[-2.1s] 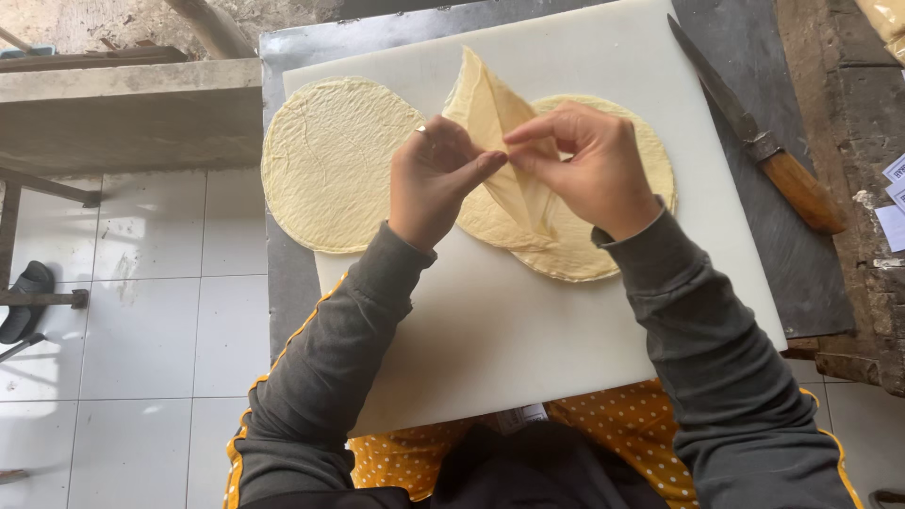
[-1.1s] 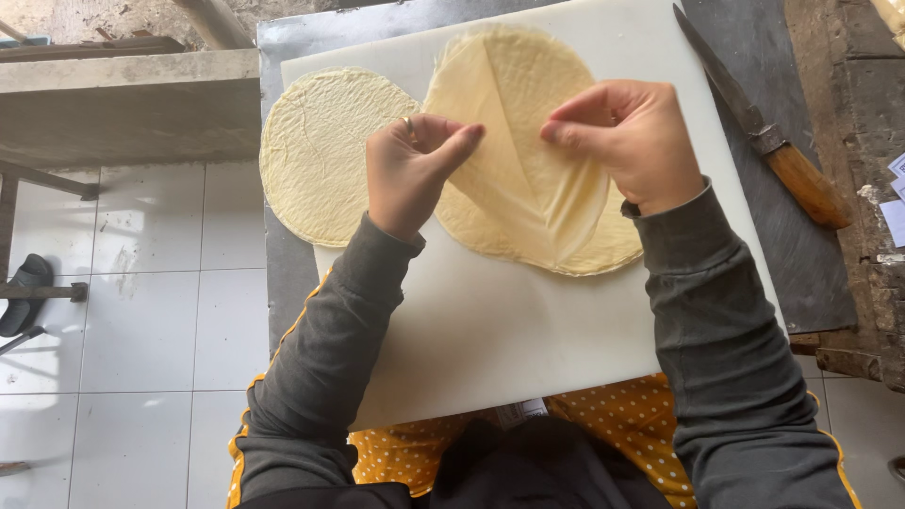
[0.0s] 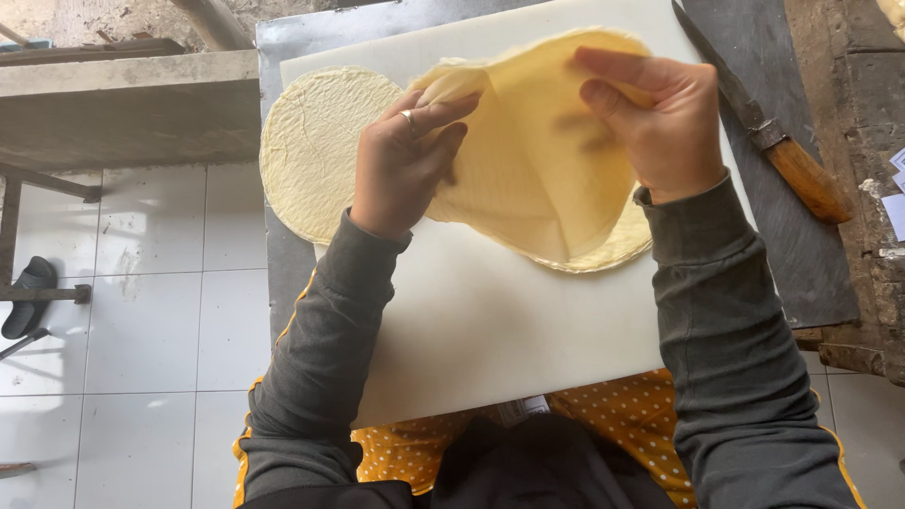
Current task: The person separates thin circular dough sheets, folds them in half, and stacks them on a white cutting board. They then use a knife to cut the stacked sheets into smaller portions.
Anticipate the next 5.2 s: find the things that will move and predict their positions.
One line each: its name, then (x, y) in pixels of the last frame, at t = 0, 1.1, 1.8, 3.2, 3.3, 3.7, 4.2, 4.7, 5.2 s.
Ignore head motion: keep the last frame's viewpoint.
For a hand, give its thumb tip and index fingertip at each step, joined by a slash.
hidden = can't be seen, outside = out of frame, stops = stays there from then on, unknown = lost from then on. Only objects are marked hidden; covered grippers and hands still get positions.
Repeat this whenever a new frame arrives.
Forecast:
small stack of round dough sheets: (580, 134) (675, 81) (750, 63) (430, 345) stops
thin round dough sheet: (488, 163) (537, 123) (552, 119) (443, 313) (485, 326) (630, 260) (592, 180) (580, 179) (591, 171)
left hand: (463, 131)/(475, 96) (470, 122)/(465, 86) (469, 121)/(461, 87) (470, 252)/(481, 193) (513, 267)/(519, 179) (537, 255)/(534, 172) (512, 143)/(498, 91) (494, 142)/(487, 83) (475, 236)/(468, 190)
right hand: (582, 84)/(579, 53) (760, 20)/outside (820, 15)/outside (513, 304)/(547, 157) (550, 284)/(561, 201) (743, 249)/(735, 250) (657, 143)/(669, 98) (659, 135)/(672, 90) (647, 142)/(662, 89)

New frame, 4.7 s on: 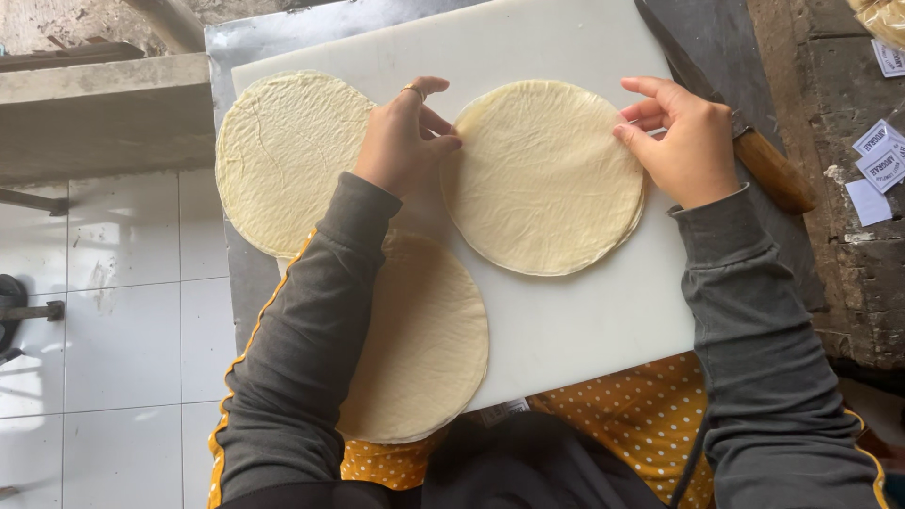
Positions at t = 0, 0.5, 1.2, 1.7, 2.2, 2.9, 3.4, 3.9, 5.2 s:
small stack of round dough sheets: (407, 336) (407, 336) (365, 364) (543, 358) (577, 341) (581, 316) (585, 326) (406, 30) (395, 91)
left hand: (454, 142)/(442, 82) (440, 239)/(430, 192) (388, 291)/(365, 278) (427, 381)/(438, 369) (507, 345)/(519, 338) (517, 356)/(527, 357) (529, 352)/(528, 346) (466, 40)/(446, 38) (409, 122)/(409, 52)
right hand: (618, 126)/(628, 81) (607, 134)/(617, 81) (430, 358)/(412, 278) (554, 263)/(545, 211) (559, 355)/(568, 336) (541, 378)/(548, 356) (569, 372)/(558, 358) unknown

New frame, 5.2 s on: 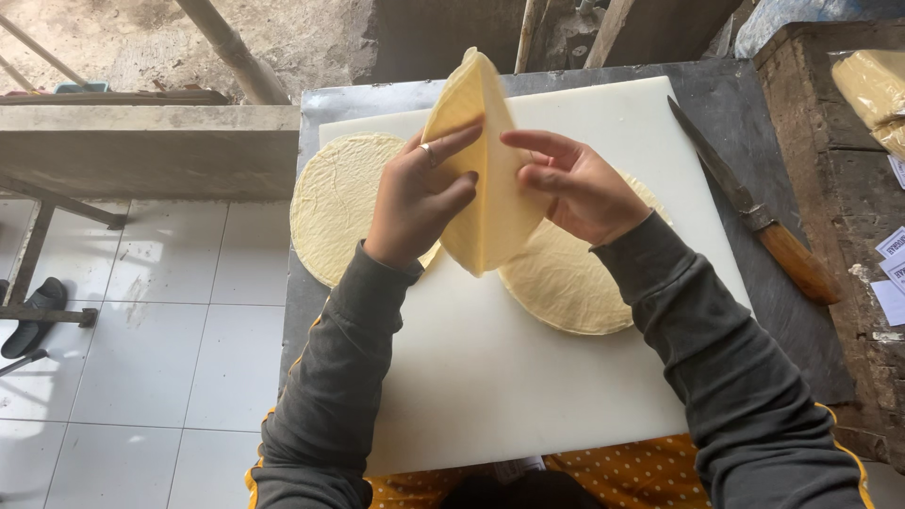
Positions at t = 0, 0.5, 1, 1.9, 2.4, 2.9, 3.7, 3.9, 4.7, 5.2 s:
small stack of round dough sheets: (461, 156) (456, 187) (436, 158) (381, 158) (396, 209) (396, 209) (396, 209) (396, 209) (404, 203) (417, 223)
thin round dough sheet: (512, 184) (505, 195) (528, 168) (566, 169) (734, 241) (659, 351) (587, 239) (587, 235) (588, 226) (588, 226)
left hand: (467, 182)/(478, 127) (451, 206)/(473, 126) (410, 166)/(411, 93) (315, 155)/(324, 104) (378, 170)/(371, 154) (571, 351)/(607, 276) (515, 201)/(511, 152) (518, 198)/(512, 151) (459, 245)/(456, 244) (472, 266)/(466, 258)
right hand: (532, 174)/(506, 146) (523, 198)/(502, 182) (564, 180)/(545, 152) (660, 167)/(642, 141) (766, 244)/(730, 219) (688, 390)/(624, 336) (648, 215)/(651, 155) (652, 211)/(658, 153) (542, 211)/(543, 202) (498, 200)/(492, 201)

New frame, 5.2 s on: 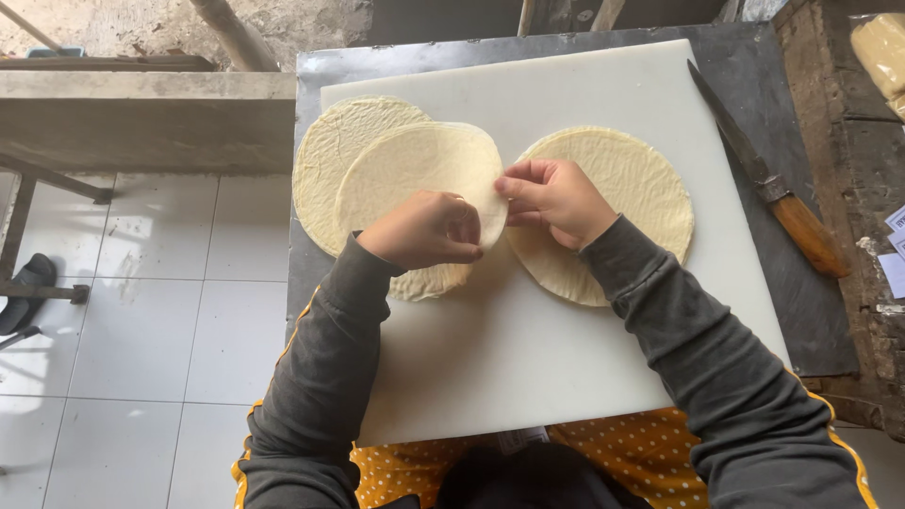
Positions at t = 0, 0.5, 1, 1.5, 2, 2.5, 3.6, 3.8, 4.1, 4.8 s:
small stack of round dough sheets: (420, 205) (419, 210) (418, 208) (417, 206) (417, 206) (417, 208) (512, 262) (483, 262) (367, 150) (454, 142)
left hand: (478, 250)/(472, 242) (485, 202)/(477, 206) (486, 203)/(477, 210) (481, 204)/(476, 211) (482, 205)/(474, 212) (478, 204)/(475, 210) (448, 219)/(448, 218) (431, 196)/(429, 200) (343, 112)/(341, 96) (489, 184)/(493, 178)
right hand: (505, 180)/(498, 181) (504, 192)/(489, 198) (498, 195)/(489, 203) (494, 202)/(488, 209) (494, 202)/(487, 208) (492, 199)/(489, 204) (542, 174)/(546, 176) (529, 170)/(528, 164) (524, 154)/(526, 132) (504, 179)/(508, 165)

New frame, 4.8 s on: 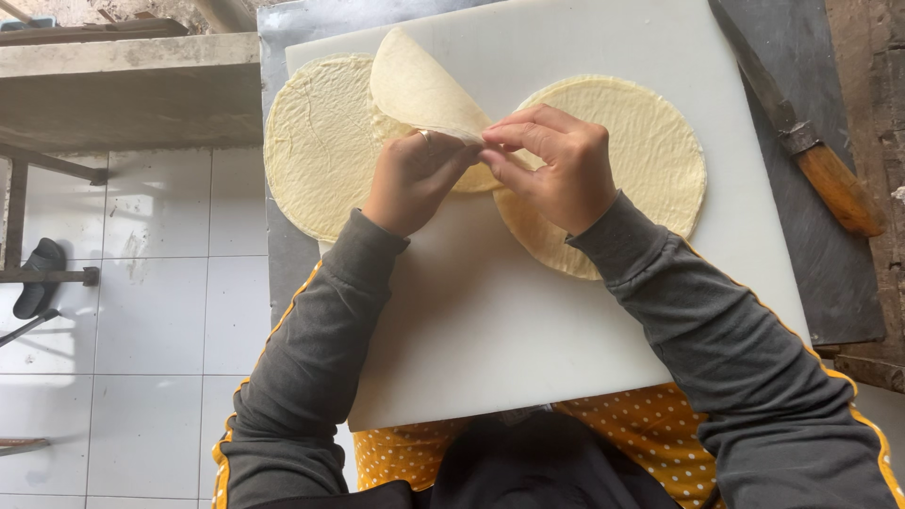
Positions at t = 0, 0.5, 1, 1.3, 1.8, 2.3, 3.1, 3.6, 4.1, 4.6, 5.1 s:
small stack of round dough sheets: (428, 110) (428, 108) (430, 115) (421, 116) (436, 119) (457, 143) (456, 157) (468, 173) (454, 178) (469, 205) (406, 157)
thin round dough sheet: hidden hidden hidden (490, 149) (482, 135) (495, 123) (516, 151) (492, 140) (523, 157) (536, 197) (522, 122)
left hand: (472, 155)/(477, 148) (470, 146)/(469, 151) (476, 160)/(483, 155) (468, 161)/(466, 155) (456, 152)/(467, 124) (452, 141)/(465, 130) (436, 127)/(439, 111) (467, 156)/(470, 136) (438, 150)/(439, 114) (456, 169)/(479, 158) (360, 116)/(369, 87)
right hand: (487, 150)/(490, 133) (488, 153)/(487, 142) (496, 151)/(498, 142) (511, 125)/(513, 130) (507, 139)/(499, 129) (508, 126)/(498, 111) (532, 131)/(511, 106) (490, 162)/(487, 138) (523, 126)/(516, 115) (510, 171)/(492, 155) (559, 102)/(551, 67)

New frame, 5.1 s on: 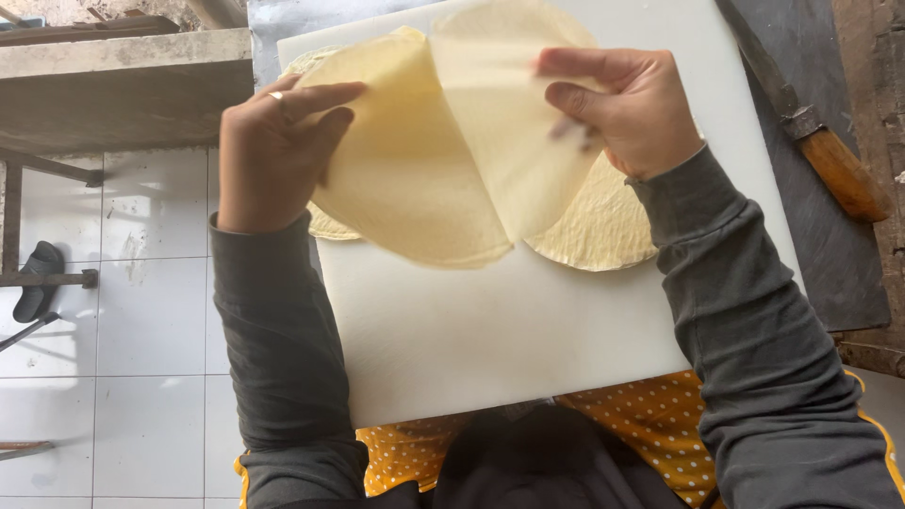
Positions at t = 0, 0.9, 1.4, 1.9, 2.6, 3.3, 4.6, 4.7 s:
small stack of round dough sheets: (399, 156) (314, 189) (314, 189) (314, 189) (314, 189) (305, 174) (391, 163) (389, 163)
thin round dough sheet: (516, 116) (672, 121) (624, 263) (604, 181) (600, 180) stops
left hand: (350, 115)/(358, 85) (355, 128)/(342, 111) (503, 255)/(491, 106) (504, 153)/(486, 79) (511, 146)/(500, 74) (355, 156)/(335, 155) (427, 148)/(436, 145) (434, 154)/(442, 150)
right hand: (552, 95)/(544, 59) (692, 103)/(668, 54) (707, 252)/(658, 205) (675, 162)/(683, 95) (682, 153)/(701, 88) (677, 112)/(698, 75) (462, 179)/(463, 163) (464, 177)/(464, 162)

